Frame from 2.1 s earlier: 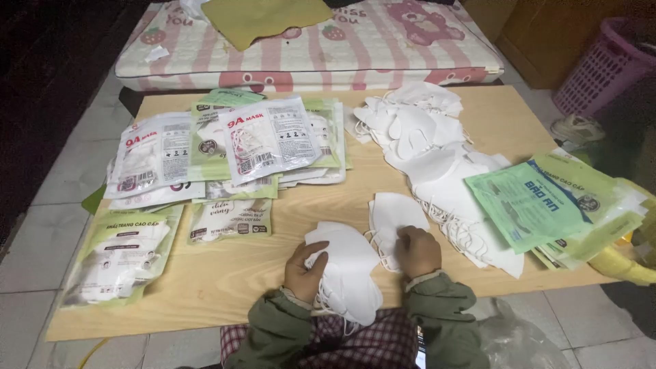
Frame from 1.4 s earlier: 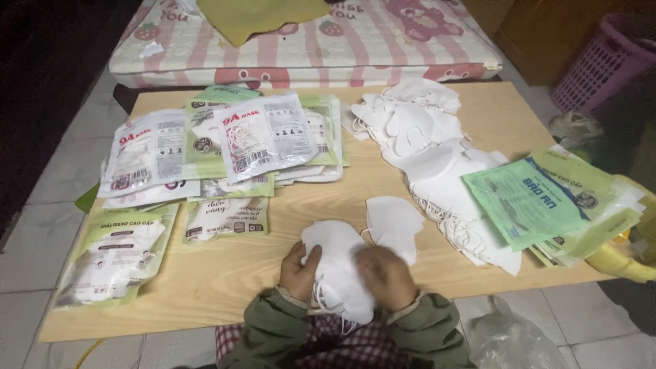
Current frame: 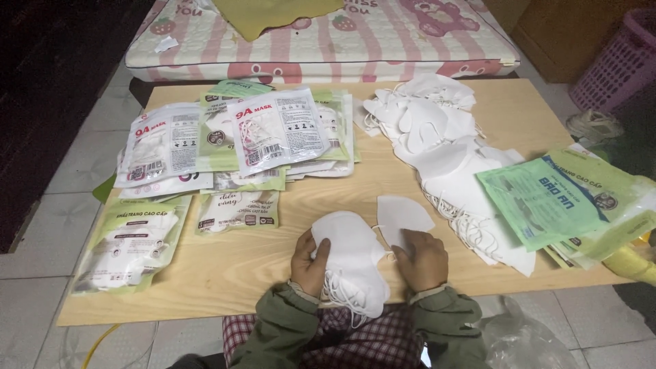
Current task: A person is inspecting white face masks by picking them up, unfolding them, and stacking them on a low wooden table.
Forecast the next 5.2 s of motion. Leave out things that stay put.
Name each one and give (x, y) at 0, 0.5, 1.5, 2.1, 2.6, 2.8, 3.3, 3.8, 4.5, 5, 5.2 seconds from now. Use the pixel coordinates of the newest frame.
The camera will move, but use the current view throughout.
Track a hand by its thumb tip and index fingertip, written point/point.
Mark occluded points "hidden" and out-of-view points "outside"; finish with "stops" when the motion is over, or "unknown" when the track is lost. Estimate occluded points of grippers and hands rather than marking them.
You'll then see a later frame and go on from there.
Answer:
stack of white face masks: (350, 261) (349, 264) (318, 246) (314, 251) (333, 256) (334, 256) (335, 258) (338, 263) stops
small bunch of white face masks: hidden hidden (357, 254) (415, 207) (419, 206) (418, 214) stops
left hand: (325, 239)/(328, 232) (324, 240)/(326, 232) (289, 245)/(291, 227) (291, 245)/(292, 234) (321, 248)/(299, 219) (323, 247)/(321, 231) (318, 251)/(311, 236) (321, 254)/(326, 242) (323, 249)/(321, 243) (321, 255)/(307, 227) (322, 254)/(326, 242)
right hand: (393, 248)/(405, 232) (389, 251)/(399, 239) (331, 301)/(354, 251) (399, 245)/(405, 220) (411, 237)/(418, 224) (417, 234)/(421, 226) (333, 294)/(337, 270) (409, 245)/(411, 234) (344, 300)/(338, 288) (413, 247)/(416, 236) (422, 244)/(423, 235)

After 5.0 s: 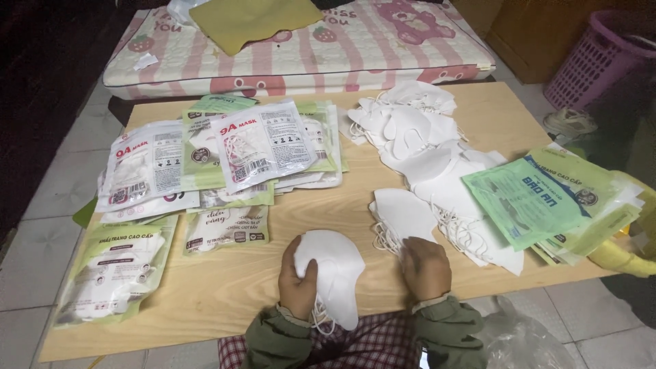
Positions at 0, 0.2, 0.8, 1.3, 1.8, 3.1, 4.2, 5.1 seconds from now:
left hand: (313, 266)/(298, 238) (314, 265)/(318, 253) (314, 263)/(310, 250) (316, 265)/(320, 253) (317, 264)/(320, 253) (318, 266)/(313, 254) (315, 266)/(320, 257) (313, 261)/(312, 253)
right hand: (405, 253)/(406, 241) (413, 249)/(414, 239) (340, 304)/(337, 293) (410, 253)/(412, 239) (396, 260)/(393, 250) (407, 257)/(408, 249) (354, 278)/(372, 236) (379, 257)/(384, 230)

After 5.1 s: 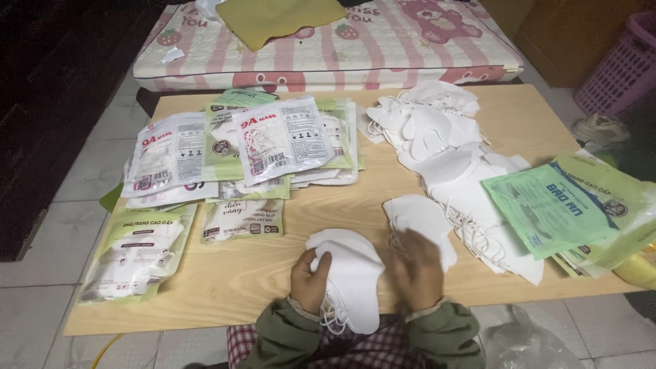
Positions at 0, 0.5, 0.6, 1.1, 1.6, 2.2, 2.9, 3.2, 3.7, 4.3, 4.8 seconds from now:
stack of white face masks: (347, 275) (343, 271) (343, 271) (345, 274) (339, 274) (347, 282) (347, 292) (323, 294) (266, 286) (299, 280) (333, 283)
small bunch of white face masks: hidden hidden hidden hidden hidden hidden (326, 246) (326, 246) (330, 265) (350, 248) (317, 245)
left hand: (327, 258)/(327, 249) (326, 259)/(325, 252) (327, 257)/(324, 252) (329, 263)/(329, 247) (322, 267)/(319, 249) (314, 272)/(328, 258) (313, 276)/(332, 275) (299, 286)/(268, 259) (238, 281)/(240, 265) (283, 273)/(286, 258) (316, 274)/(303, 253)
right hand: (394, 257)/(400, 231) (416, 250)/(423, 240) (420, 250)/(425, 240) (394, 275)/(395, 272) (357, 288)/(364, 286) (385, 277)/(387, 266) (378, 276)/(373, 268) (366, 278)/(362, 267) (346, 263)/(359, 233) (402, 241)/(405, 229) (365, 264)/(365, 250)

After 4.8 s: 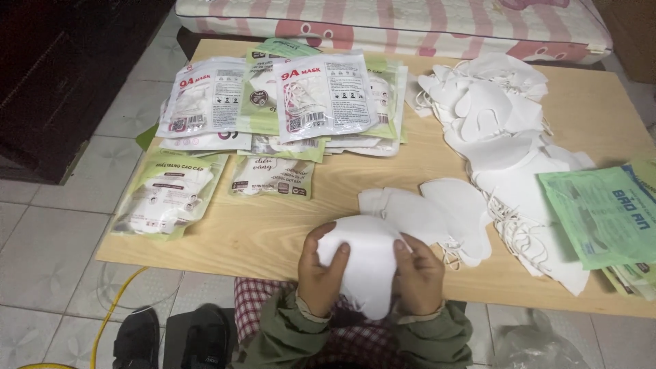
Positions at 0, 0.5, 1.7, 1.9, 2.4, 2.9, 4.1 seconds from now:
stack of white face masks: (361, 261) (345, 255) (345, 262) (345, 263) (335, 259) (346, 263) (336, 256)
white face mask: hidden (404, 231) (404, 231) (402, 230) (410, 220) (348, 259) hidden
left hand: (345, 249)/(334, 226) (330, 244)/(334, 232) (330, 249)/(335, 237) (330, 250)/(335, 240) (319, 248)/(322, 238) (333, 251)/(326, 230) (318, 244)/(321, 232)
right hand: (398, 247)/(399, 233) (421, 229)/(454, 206) (414, 232)/(418, 226) (415, 231)/(441, 209) (439, 230)/(450, 213) (381, 264)/(381, 243) (434, 235)/(440, 225)

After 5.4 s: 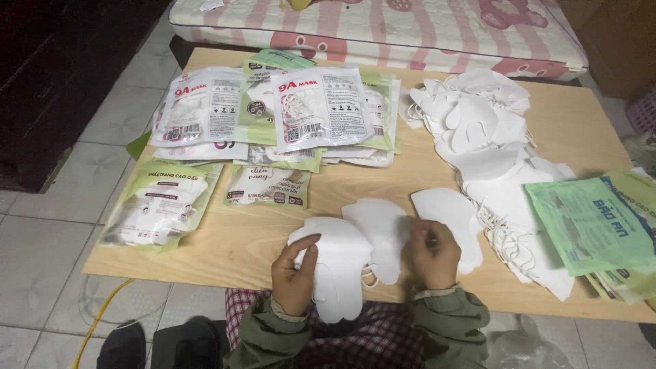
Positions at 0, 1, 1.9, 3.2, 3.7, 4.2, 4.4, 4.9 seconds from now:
stack of white face masks: (333, 263) (331, 262) (338, 271) (337, 271) (337, 269) (339, 265) (342, 265) (360, 264)
small bunch of white face masks: (380, 233) (398, 241) (382, 240) hidden hidden hidden hidden hidden
white face mask: hidden hidden hidden (381, 226) (382, 229) (401, 239) (345, 255) hidden
left hand: (314, 250)/(318, 238) (312, 246)/(318, 237) (318, 249)/(324, 244) (317, 254)/(291, 222) (316, 250)/(318, 239) (317, 244)/(320, 236) (316, 244)/(321, 232) (342, 250)/(329, 218)
right hand: (416, 233)/(417, 227) (419, 238)/(430, 220) (415, 247)/(422, 234) (386, 242)/(395, 231) (393, 247)/(392, 233) (413, 250)/(414, 238) (363, 263)/(356, 257) (444, 240)/(450, 226)

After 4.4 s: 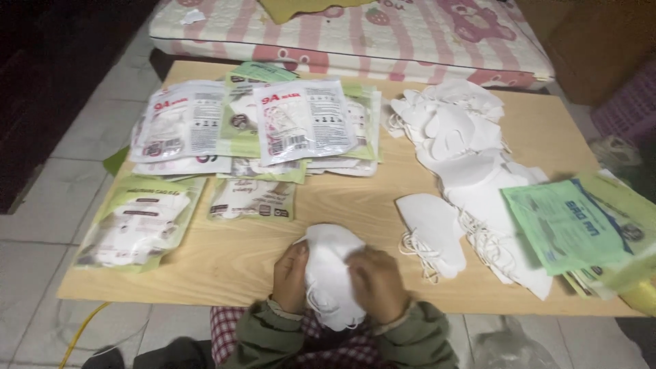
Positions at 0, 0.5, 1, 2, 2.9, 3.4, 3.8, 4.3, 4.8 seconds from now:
stack of white face masks: (332, 274) (350, 271) (354, 272) (352, 265) (357, 255) (355, 264) (356, 262) (349, 270) (349, 266)
left hand: (305, 253)/(310, 241) (331, 259)/(317, 227) (336, 256)/(338, 245) (335, 256)/(336, 242) (327, 251)/(327, 241) (317, 249)/(315, 240) (320, 248)/(317, 238) (309, 251)/(321, 248) (310, 246)/(312, 238)
right hand: (353, 270)/(345, 265) (431, 245)/(436, 230) (431, 250)/(432, 240) (429, 240)/(433, 235) (355, 290)/(359, 285) (375, 259)/(405, 230) (404, 250)/(411, 245) (381, 252)/(385, 246) (403, 266)/(427, 243)

